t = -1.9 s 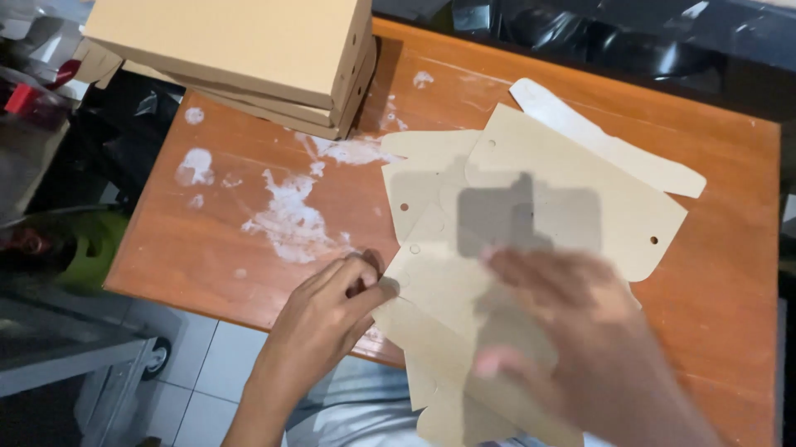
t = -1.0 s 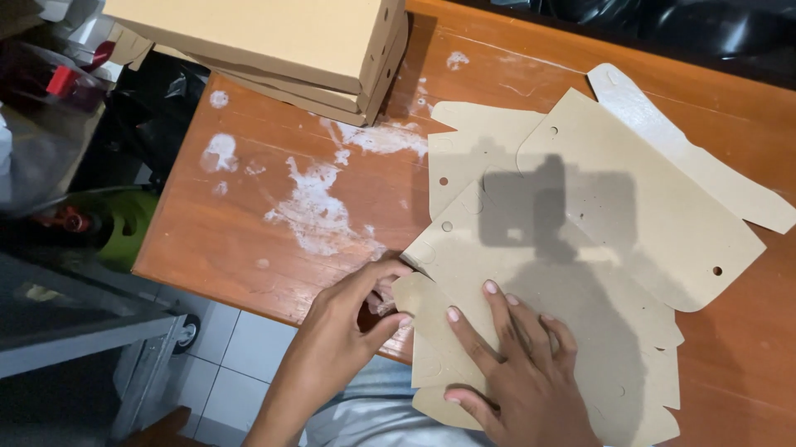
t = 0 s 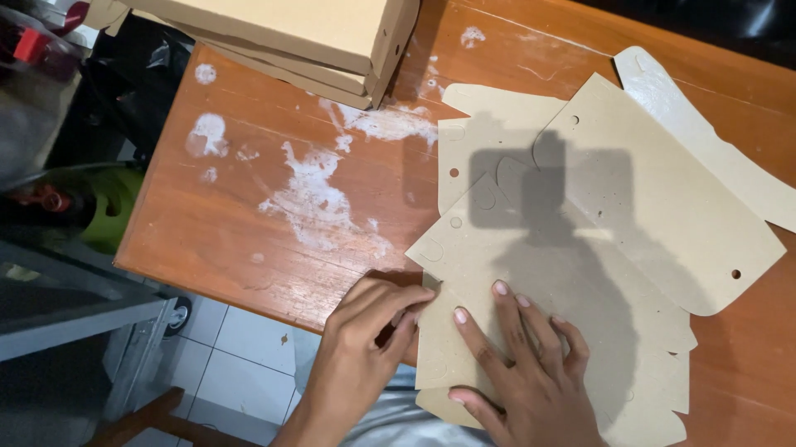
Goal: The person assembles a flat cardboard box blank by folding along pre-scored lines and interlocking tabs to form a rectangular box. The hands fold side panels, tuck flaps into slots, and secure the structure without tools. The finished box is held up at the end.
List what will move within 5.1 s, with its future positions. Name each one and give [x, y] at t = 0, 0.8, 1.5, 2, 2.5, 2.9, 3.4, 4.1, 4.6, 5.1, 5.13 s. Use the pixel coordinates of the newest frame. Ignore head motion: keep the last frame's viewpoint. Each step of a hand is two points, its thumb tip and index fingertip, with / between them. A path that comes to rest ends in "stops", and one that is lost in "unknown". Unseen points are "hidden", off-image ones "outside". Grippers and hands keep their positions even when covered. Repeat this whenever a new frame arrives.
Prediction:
brown cardboard box blank: [585, 252] [584, 256] [571, 256] [585, 264] [584, 283] [588, 277] [560, 268] [598, 284] [594, 284] [599, 302] [597, 302]
left hand: [415, 312]/[429, 294] [420, 338]/[437, 318] [414, 304]/[426, 310] [407, 305]/[443, 303] [430, 304]/[412, 251] [440, 306]/[418, 239] [432, 288]/[418, 218] [476, 254]/[456, 190] [457, 254]/[456, 221] [453, 252]/[470, 236] [451, 252]/[469, 237]
right hand: [451, 391]/[460, 315] [424, 395]/[436, 326] [418, 398]/[423, 333] [487, 313]/[476, 296] [463, 268]/[448, 216] [471, 268]/[467, 201] [466, 268]/[460, 197] [486, 200]/[490, 183] [496, 207]/[502, 206] [511, 219]/[510, 226] [514, 225]/[508, 226]

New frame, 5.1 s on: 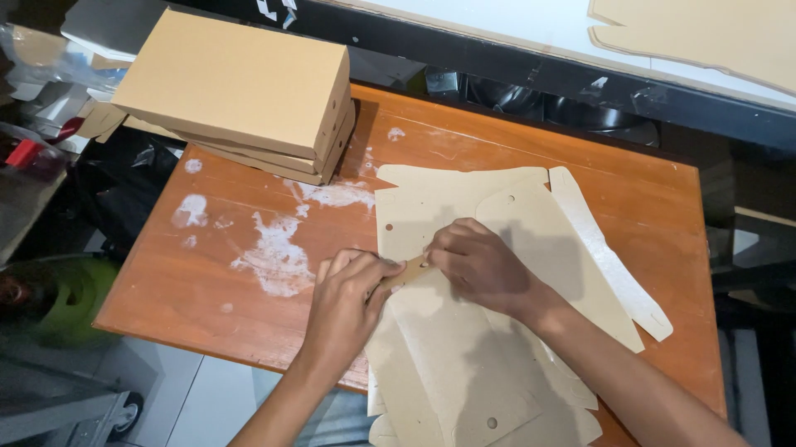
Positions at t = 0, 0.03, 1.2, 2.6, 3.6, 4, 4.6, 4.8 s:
brown cardboard box blank: [504, 317] [503, 317] [505, 319] [487, 314] [500, 316] [494, 325] [471, 333] [471, 333]
left hand: [390, 289]/[401, 275] [389, 289]/[401, 276] [420, 327]/[412, 268] [399, 294]/[410, 265] [433, 301]/[433, 267] [433, 311]/[444, 267] [434, 303]/[428, 261] [432, 301]/[436, 258]
right hand: [433, 260]/[432, 265] [437, 265]/[432, 266] [418, 314]/[419, 257] [465, 257]/[458, 195] [492, 245]/[487, 179] [499, 235]/[485, 250] [480, 278]/[464, 258] [472, 281]/[465, 262]

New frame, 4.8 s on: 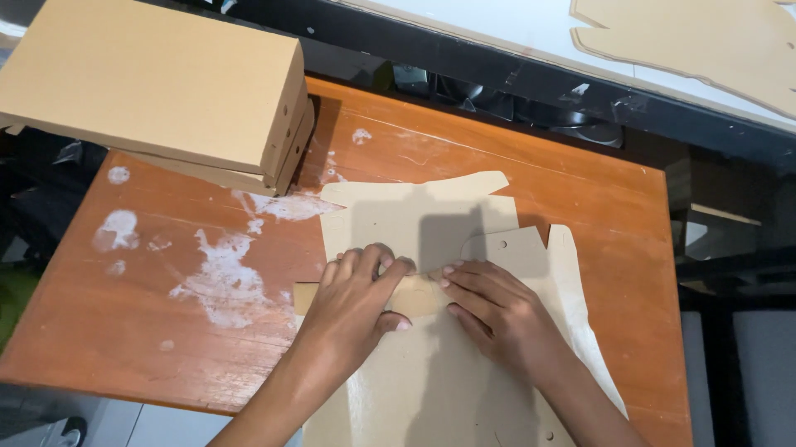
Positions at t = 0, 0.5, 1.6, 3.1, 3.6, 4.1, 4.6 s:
left hand: [405, 322]/[409, 277] [435, 326]/[437, 264] [473, 293]/[467, 298] [452, 287]/[480, 281] [447, 292]/[505, 258] [461, 270]/[473, 280] [462, 285]/[486, 288]
right hand: [449, 305]/[442, 285] [468, 307]/[461, 281] [510, 285]/[505, 243] [515, 277]/[503, 273] [533, 290]/[518, 277] [530, 276]/[521, 269] [546, 283]/[530, 286]

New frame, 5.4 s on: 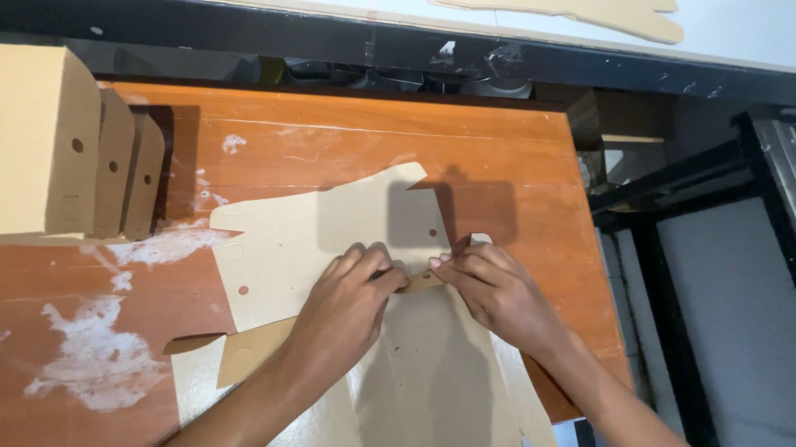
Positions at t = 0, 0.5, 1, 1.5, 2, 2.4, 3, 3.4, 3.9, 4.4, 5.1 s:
brown cardboard box blank: [373, 376] [371, 379] [376, 371] [378, 378] [374, 386] [372, 386] [361, 390] [359, 388] [358, 391] [366, 405] [368, 419]
left hand: [373, 286]/[401, 289] [411, 293]/[430, 269] [418, 286]/[440, 280] [398, 290]/[436, 276] [442, 304]/[430, 284] [436, 304]/[435, 277] [425, 345]/[411, 286] [416, 322]/[435, 267] [444, 355]/[435, 285] [437, 345]/[438, 286] [426, 292]/[424, 265]
right hand: [447, 277]/[435, 263] [465, 266]/[449, 257] [474, 264]/[451, 266] [475, 283]/[457, 267] [471, 291]/[455, 269] [475, 302]/[453, 271] [459, 312]/[455, 274] [435, 330]/[439, 278] [438, 340]/[457, 274] [454, 318]/[464, 279] [479, 303]/[505, 230]

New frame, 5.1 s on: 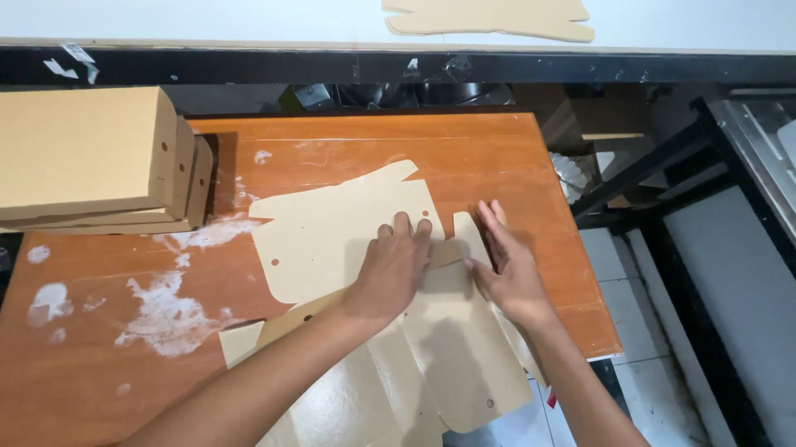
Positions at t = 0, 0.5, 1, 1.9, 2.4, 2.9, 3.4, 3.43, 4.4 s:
brown cardboard box blank: [379, 366] [365, 336] [350, 307] [356, 294] [356, 295] [354, 292] [359, 288] [358, 287] [427, 292]
left hand: [419, 256]/[417, 237] [383, 252]/[396, 251] [376, 213]/[379, 219] [370, 212]/[373, 218] [377, 210]/[374, 219] [369, 200]/[374, 209] [371, 204]/[370, 210] [362, 197]/[362, 200] [341, 206]/[353, 193]
right hand: [467, 267]/[481, 203] [438, 227]/[425, 189] [407, 199]/[392, 183] [393, 220]/[389, 191] [394, 211]/[394, 212] [397, 181]/[386, 197] [381, 191]/[379, 195] [391, 186]/[386, 189] [379, 184]/[354, 163]

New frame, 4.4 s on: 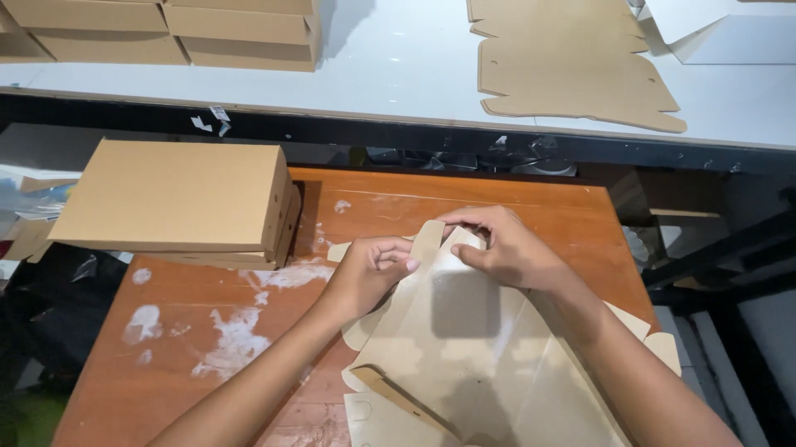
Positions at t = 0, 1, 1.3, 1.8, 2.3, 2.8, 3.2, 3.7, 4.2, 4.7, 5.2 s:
brown cardboard box blank: [498, 366] [478, 354] [475, 358] [468, 365] [463, 359] [458, 360] [456, 364] [458, 370] [457, 369] [456, 374] [450, 374]
left hand: [418, 267]/[430, 254] [408, 263]/[417, 265] [410, 265]/[416, 271] [402, 260]/[401, 287] [419, 263]/[414, 273] [405, 257]/[413, 264] [405, 261]/[412, 266] [406, 275]/[410, 275] [407, 276]/[415, 271] [398, 260]/[396, 277] [398, 260]/[386, 279]
right hand: [455, 247]/[432, 225] [427, 256]/[421, 256] [421, 265]/[419, 268] [415, 262]/[414, 272] [421, 258]/[419, 263] [416, 268]/[411, 269] [417, 268]/[411, 271] [418, 270]/[415, 268] [414, 268]/[411, 269] [415, 269]/[411, 271] [417, 263]/[427, 273]

